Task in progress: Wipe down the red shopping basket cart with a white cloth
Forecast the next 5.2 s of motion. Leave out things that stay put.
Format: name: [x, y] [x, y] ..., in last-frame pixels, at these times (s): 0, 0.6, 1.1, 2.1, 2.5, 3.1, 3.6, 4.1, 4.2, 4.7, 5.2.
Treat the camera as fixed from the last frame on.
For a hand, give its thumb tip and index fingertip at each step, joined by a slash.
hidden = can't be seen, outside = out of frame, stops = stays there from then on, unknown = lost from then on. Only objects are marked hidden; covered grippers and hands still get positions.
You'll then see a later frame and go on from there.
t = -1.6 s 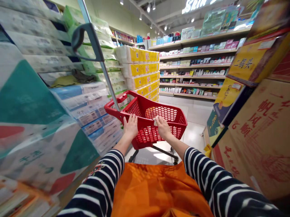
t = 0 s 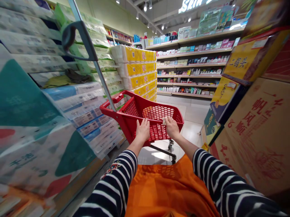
red shopping basket cart: [145, 119] [146, 119] [147, 119] [147, 119] [148, 120] [148, 120] [151, 121] [151, 119] [150, 119] [148, 119] [147, 119]
white cloth: [164, 121] [148, 121] [143, 120] [112, 119] [121, 130] [131, 128] [141, 131] [150, 133] [151, 131] [160, 133] [169, 134]
left hand: [148, 130]/[150, 121] [140, 130]/[141, 119] [133, 128]/[133, 116] [121, 139]/[118, 129] [121, 143]/[117, 133] [129, 148]/[124, 138] [139, 149]/[134, 137] [145, 149]/[141, 136] [146, 150]/[142, 137] [152, 151]/[149, 138] [158, 152]/[156, 138]
right hand: [169, 124]/[166, 118] [152, 123]/[149, 117] [147, 122]/[142, 116] [117, 126]/[112, 125] [123, 135]/[119, 133] [134, 134]/[130, 132] [145, 135]/[139, 134] [154, 137]/[147, 136] [155, 136]/[148, 134] [165, 137]/[159, 136] [174, 138]/[168, 136]

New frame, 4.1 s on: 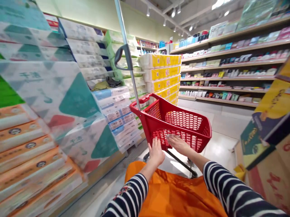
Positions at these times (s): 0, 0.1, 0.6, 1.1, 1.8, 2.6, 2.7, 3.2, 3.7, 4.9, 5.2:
white cloth: [169, 138] [170, 136] [180, 140] [190, 143] [181, 132] [178, 141] [174, 138] [171, 137] [166, 136] [152, 130] [148, 115]
left hand: [163, 153]/[159, 139] [163, 154]/[160, 140] [170, 156]/[167, 142] [176, 159]/[175, 144] unknown
right hand: [173, 143]/[165, 140] [174, 141]/[167, 139] [185, 145]/[178, 142] [196, 148]/[189, 145] [186, 139]/[179, 135] [179, 146]/[174, 142] [177, 144]/[171, 140] [173, 142]/[167, 138] [167, 140]/[162, 137] [152, 133]/[150, 131] [151, 121]/[148, 116]

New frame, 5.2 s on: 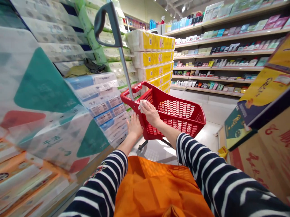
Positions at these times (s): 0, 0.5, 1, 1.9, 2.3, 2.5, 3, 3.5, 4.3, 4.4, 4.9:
red shopping basket cart: [165, 114] [162, 114] [163, 116] [166, 118] [169, 119] [171, 118] [173, 118] [173, 117] [180, 113] [181, 114] [183, 115]
white cloth: [142, 106] [173, 114] [172, 115] [183, 116] [169, 113] [177, 114] [151, 108] [173, 111] [165, 108] [168, 108] [172, 110]
left hand: [141, 126]/[139, 114] [143, 116]/[145, 105] [144, 120]/[146, 109] [152, 123]/[152, 111] [158, 125]/[158, 112] [146, 119]/[146, 106] [146, 115]/[147, 105] [150, 114]/[151, 105] [156, 113]/[155, 107] [160, 113]/[159, 107] [163, 114]/[163, 106]
right hand: [145, 112]/[141, 108] [176, 119]/[172, 112] [175, 119]/[171, 112] [186, 119]/[182, 113] [174, 118]/[169, 110] [180, 118]/[176, 110] [155, 112]/[151, 105] [175, 115]/[171, 107] [166, 112]/[163, 104] [170, 111]/[167, 104] [173, 116]/[172, 105]

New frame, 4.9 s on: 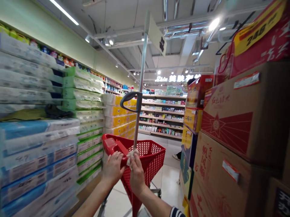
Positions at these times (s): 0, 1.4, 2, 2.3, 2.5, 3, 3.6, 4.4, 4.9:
red shopping basket cart: [140, 162] [141, 162] [139, 162] [135, 162] [135, 163] [132, 161] [134, 162] stops
white cloth: [130, 157] [139, 156] [144, 154] [143, 155] [146, 155] [149, 155] [143, 149] [139, 148] [134, 148]
left hand: [123, 163]/[124, 154] [134, 167]/[131, 155] [137, 162]/[134, 151] [132, 159]/[127, 148] [129, 160]/[124, 148] [122, 163]/[121, 149] [125, 164]/[126, 150] [121, 165]/[124, 151] [122, 167]/[125, 151]
right hand: [131, 163]/[130, 153] [143, 161]/[137, 156] [146, 154]/[140, 152] [143, 155]/[140, 154] [145, 154]/[143, 154] [150, 157]/[146, 151] [144, 156]/[141, 147] [140, 152]/[137, 147] [135, 153]/[132, 148]

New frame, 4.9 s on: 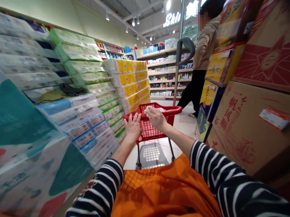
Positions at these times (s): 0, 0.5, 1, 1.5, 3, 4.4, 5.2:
white cloth: [148, 111] [147, 111] [144, 112] [145, 111] [161, 110] [159, 110] [163, 108]
left hand: [141, 126]/[141, 114] [140, 126]/[140, 114] [139, 126]/[139, 115] [133, 125]/[131, 115] [134, 124]/[132, 115] [142, 125]/[141, 114] [144, 127]/[142, 115]
right hand: [150, 115]/[146, 111] [149, 115]/[146, 112] [146, 116]/[142, 113] [146, 115]/[143, 112] [163, 114]/[157, 109] [162, 115]/[157, 109] [166, 112]/[161, 108]

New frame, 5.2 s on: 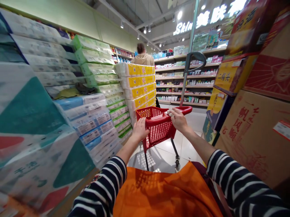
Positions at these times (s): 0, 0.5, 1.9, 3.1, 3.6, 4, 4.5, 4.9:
red shopping basket cart: [158, 124] [153, 124] [157, 128] [156, 129] stops
white cloth: [169, 112] [158, 116] [187, 116] [175, 119] [171, 119] [167, 121] [154, 125] [149, 127]
left hand: [149, 129]/[147, 117] [155, 130]/[154, 118] [165, 137]/[163, 123] [153, 142]/[153, 129] [150, 142]/[149, 129] [139, 143]/[136, 131] [135, 144]/[132, 132] [148, 137]/[149, 125]
right hand: [171, 116]/[167, 111] [162, 120]/[157, 116] [188, 118]/[185, 114] [176, 121]/[174, 119] [171, 122]/[169, 120] [166, 123]/[165, 122] [154, 128]/[152, 125] [149, 135]/[146, 125]

